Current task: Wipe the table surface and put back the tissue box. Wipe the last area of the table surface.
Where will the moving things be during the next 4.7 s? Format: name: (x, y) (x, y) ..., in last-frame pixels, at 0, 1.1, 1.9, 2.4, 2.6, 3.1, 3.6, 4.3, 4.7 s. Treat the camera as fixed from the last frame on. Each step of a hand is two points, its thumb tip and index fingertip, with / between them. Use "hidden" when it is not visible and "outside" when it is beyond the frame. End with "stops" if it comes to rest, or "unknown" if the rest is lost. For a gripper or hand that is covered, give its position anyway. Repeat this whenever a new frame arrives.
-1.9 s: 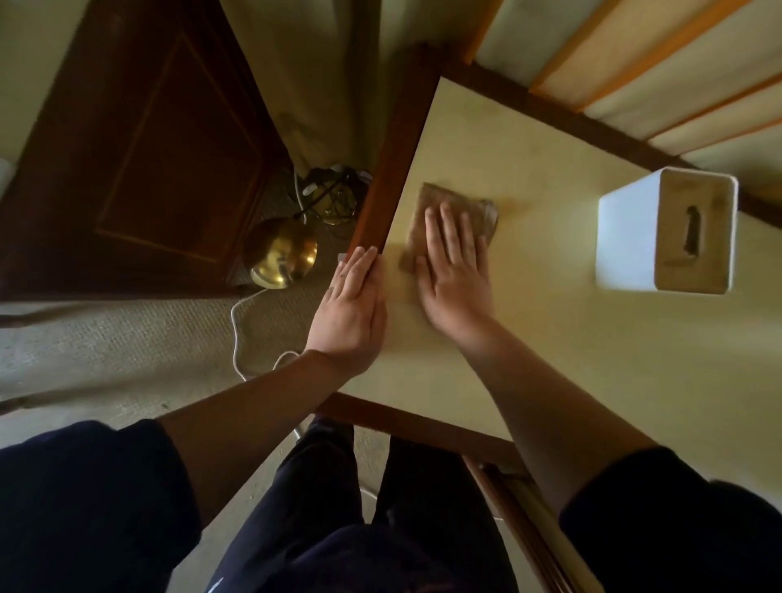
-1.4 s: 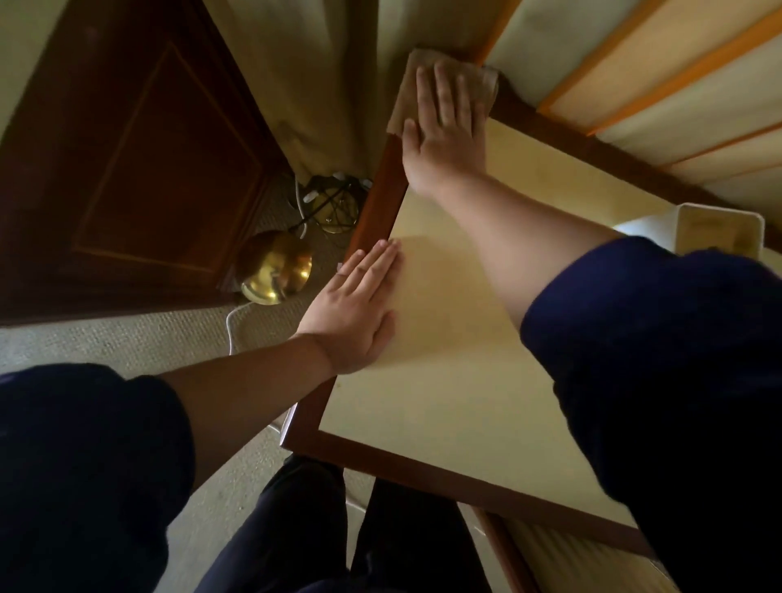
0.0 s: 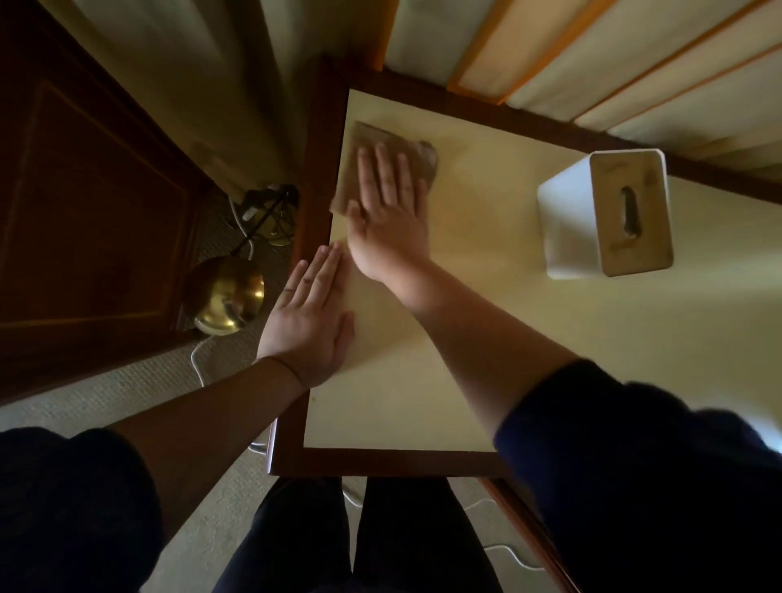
brown folded cloth: (384, 174) (387, 362) (564, 381) (363, 415) (438, 398) (355, 413) (470, 430) (489, 437) (489, 437)
white tissue box with wooden lid: (607, 215) (607, 215) (607, 215) (607, 215) (607, 215) (607, 215) (607, 215) (607, 215) (701, 316)
left hand: (349, 307)/(341, 253) (346, 304)/(341, 253) (351, 310)/(342, 255) (345, 303)/(341, 254) (347, 304)/(340, 256) (342, 302)/(341, 257) (346, 309)/(340, 258) (467, 369)/(459, 316) (611, 350)/(588, 311)
right hand: (355, 201)/(368, 151) (372, 403)/(366, 354) (537, 397)/(555, 361) (349, 454)/(349, 403) (415, 430)/(427, 381) (331, 456)/(329, 399) (452, 469)/(441, 416) (656, 381)/(692, 346) (687, 351)/(683, 308)

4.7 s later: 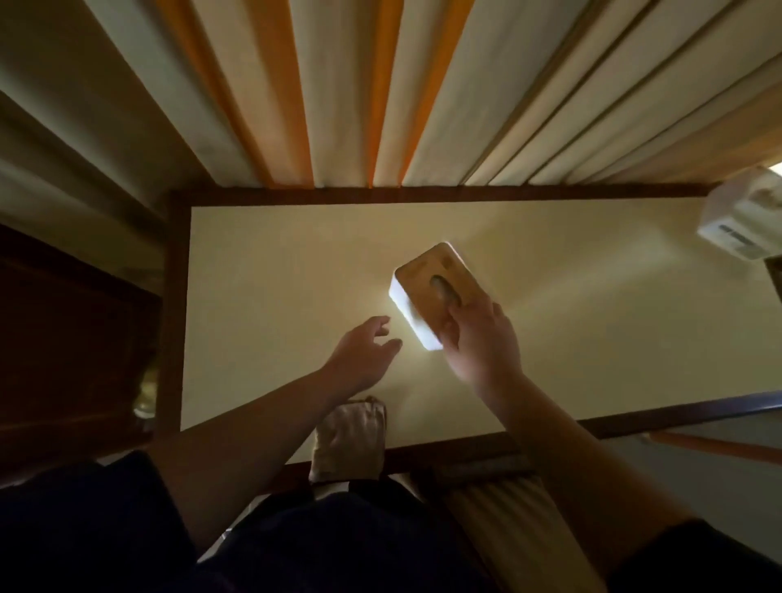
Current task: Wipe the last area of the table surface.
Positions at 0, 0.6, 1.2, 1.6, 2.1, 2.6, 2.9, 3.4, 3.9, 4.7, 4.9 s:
white tissue box with wooden lid: (437, 295) (423, 322) (432, 357) (425, 358) (436, 360) (433, 360) (435, 362) (428, 353) (295, 268) (228, 233) (228, 233)
left hand: (399, 338)/(389, 314) (425, 337)/(393, 311) (419, 349)/(421, 344) (436, 345)/(425, 340) (470, 358)/(436, 346) (433, 346)/(425, 344) (434, 351)/(426, 339) (425, 392)/(385, 307) (283, 305)/(219, 236) (190, 295)/(134, 261) (220, 386)/(198, 342)
right hand: (451, 324)/(448, 294) (448, 305)/(449, 272) (462, 353)/(467, 347) (445, 341)/(446, 332) (459, 358)/(468, 352) (460, 349)/(464, 339) (464, 350)/(466, 316) (471, 375)/(460, 291) (328, 279)/(292, 197) (297, 335)/(301, 280) (327, 438)/(338, 395)

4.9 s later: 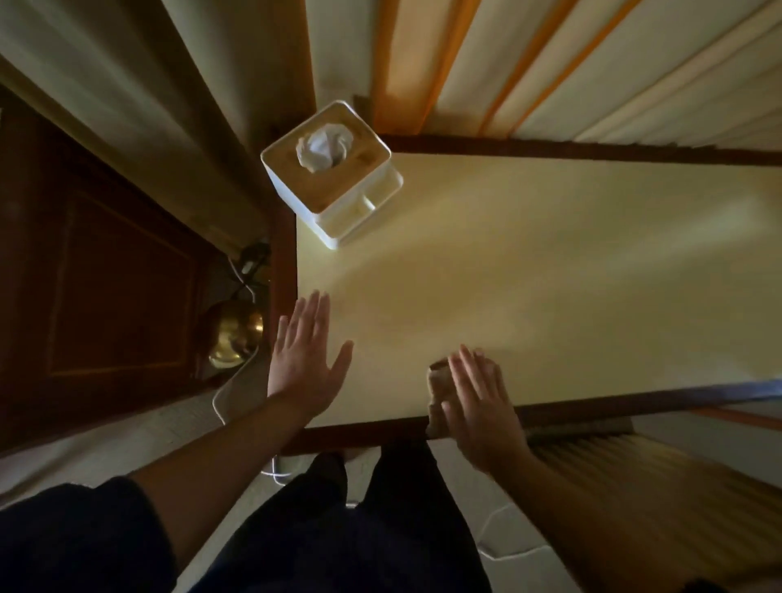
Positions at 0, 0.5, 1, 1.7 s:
brown folded cloth: (459, 397) (517, 346) (443, 282) (572, 358)
left hand: (349, 339)/(321, 293) (379, 382)/(357, 331) stops
right hand: (448, 395)/(456, 354) (491, 354)/(512, 321) (418, 304)/(424, 268) (547, 344)/(580, 330)

